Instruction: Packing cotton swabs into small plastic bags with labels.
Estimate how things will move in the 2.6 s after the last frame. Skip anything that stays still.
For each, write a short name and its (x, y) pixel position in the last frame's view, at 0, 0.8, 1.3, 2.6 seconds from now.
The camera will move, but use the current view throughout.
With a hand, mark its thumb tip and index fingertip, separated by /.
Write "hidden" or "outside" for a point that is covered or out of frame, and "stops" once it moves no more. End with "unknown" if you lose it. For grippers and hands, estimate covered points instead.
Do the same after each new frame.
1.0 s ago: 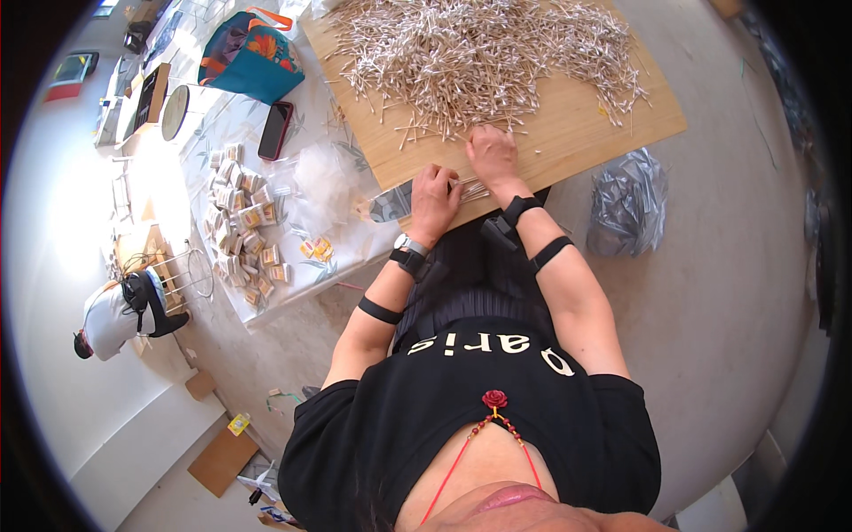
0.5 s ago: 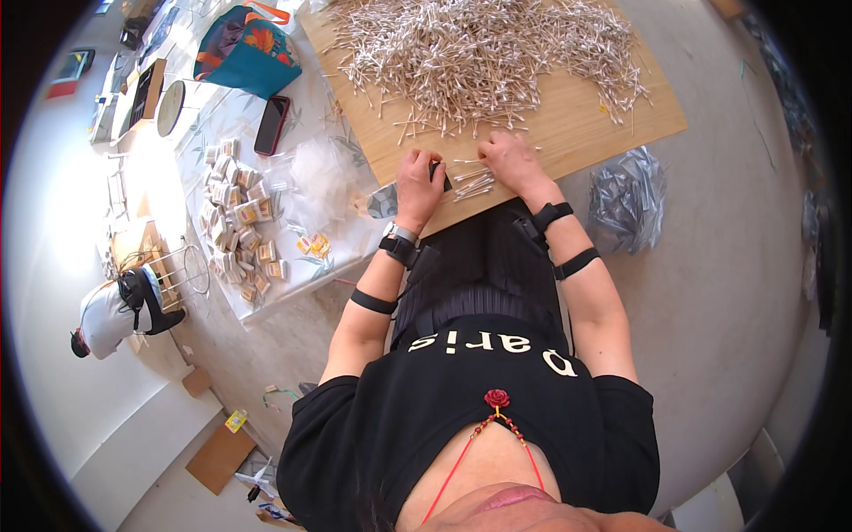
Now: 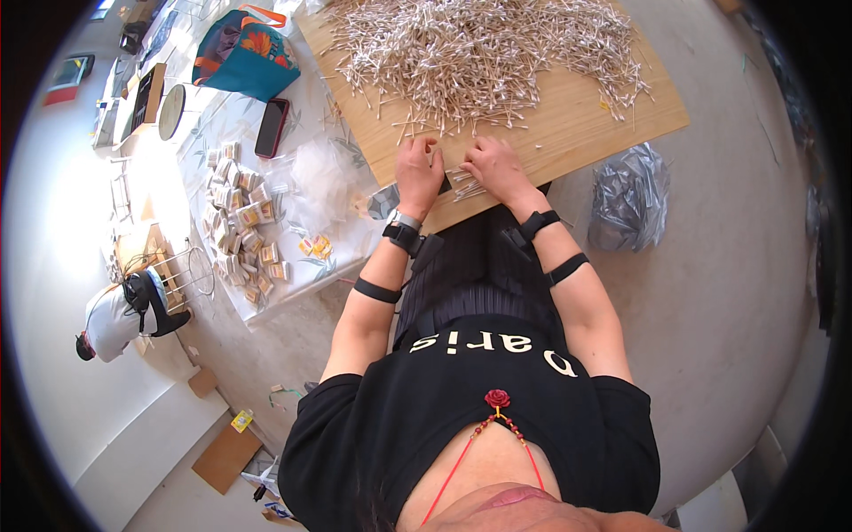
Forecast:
few loose cotton swabs: (410, 130) (429, 142) (429, 150) (403, 127)
left hand: (441, 153)/(435, 144) (428, 149)/(424, 147) (390, 137)/(387, 137) (407, 128)/(400, 122)
right hand: (466, 162)/(474, 160) (500, 157)/(504, 158) stops

